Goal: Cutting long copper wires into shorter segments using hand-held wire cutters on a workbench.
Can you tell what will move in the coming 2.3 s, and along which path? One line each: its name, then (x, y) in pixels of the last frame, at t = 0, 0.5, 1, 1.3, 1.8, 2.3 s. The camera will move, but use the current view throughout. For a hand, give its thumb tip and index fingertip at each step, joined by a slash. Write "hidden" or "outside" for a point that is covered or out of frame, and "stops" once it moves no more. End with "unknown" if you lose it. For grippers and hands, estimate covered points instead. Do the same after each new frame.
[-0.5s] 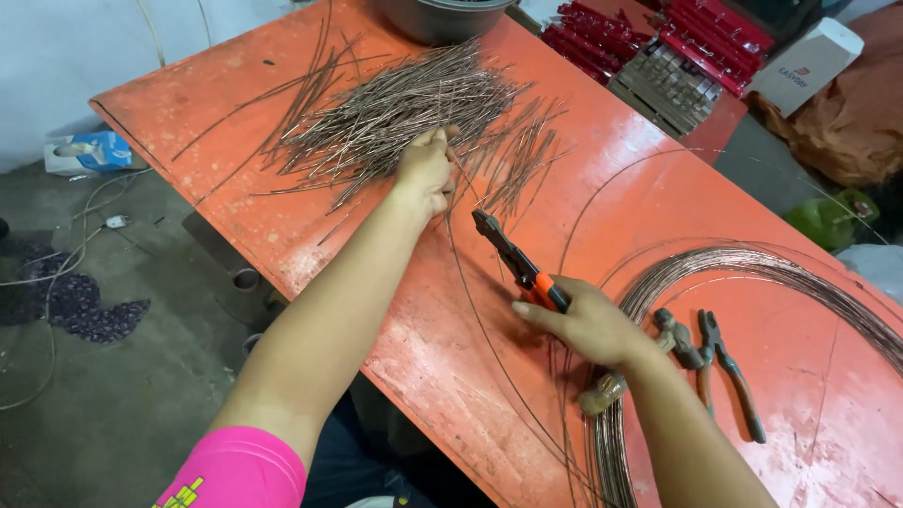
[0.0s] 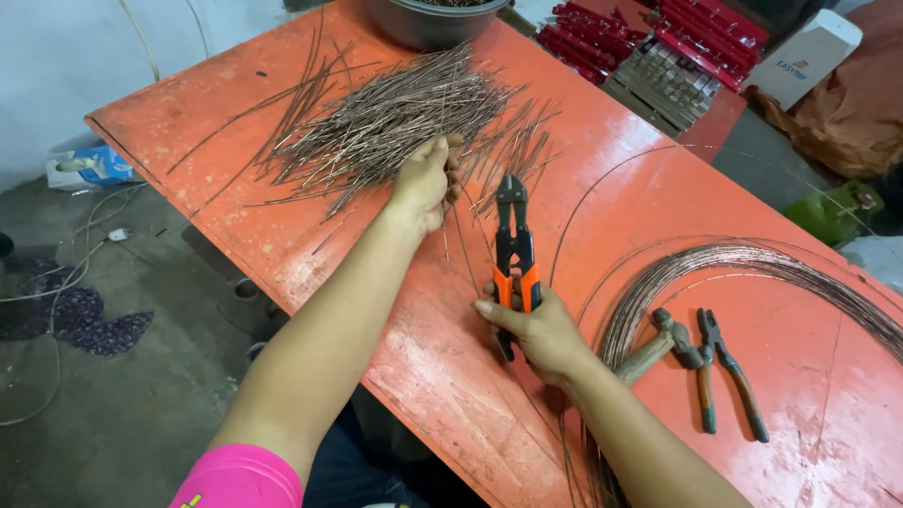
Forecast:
orange and black wire cutters: (514, 261) (487, 278) (522, 252) (514, 260) (536, 250) (521, 258)
long copper wire strand: (473, 279) (458, 308) (484, 283) (476, 285) (488, 277) (484, 277)
left hand: (438, 143)/(459, 140) (447, 162)/(466, 161) (474, 193)/(491, 205) (459, 191)/(479, 204) (462, 177)/(476, 186) (466, 185)/(482, 189)
right hand: (481, 305)/(489, 294) (463, 333)/(471, 319) (485, 295)/(491, 282) (481, 308)/(485, 296) (494, 293)/(502, 281) (495, 308)/(503, 294)

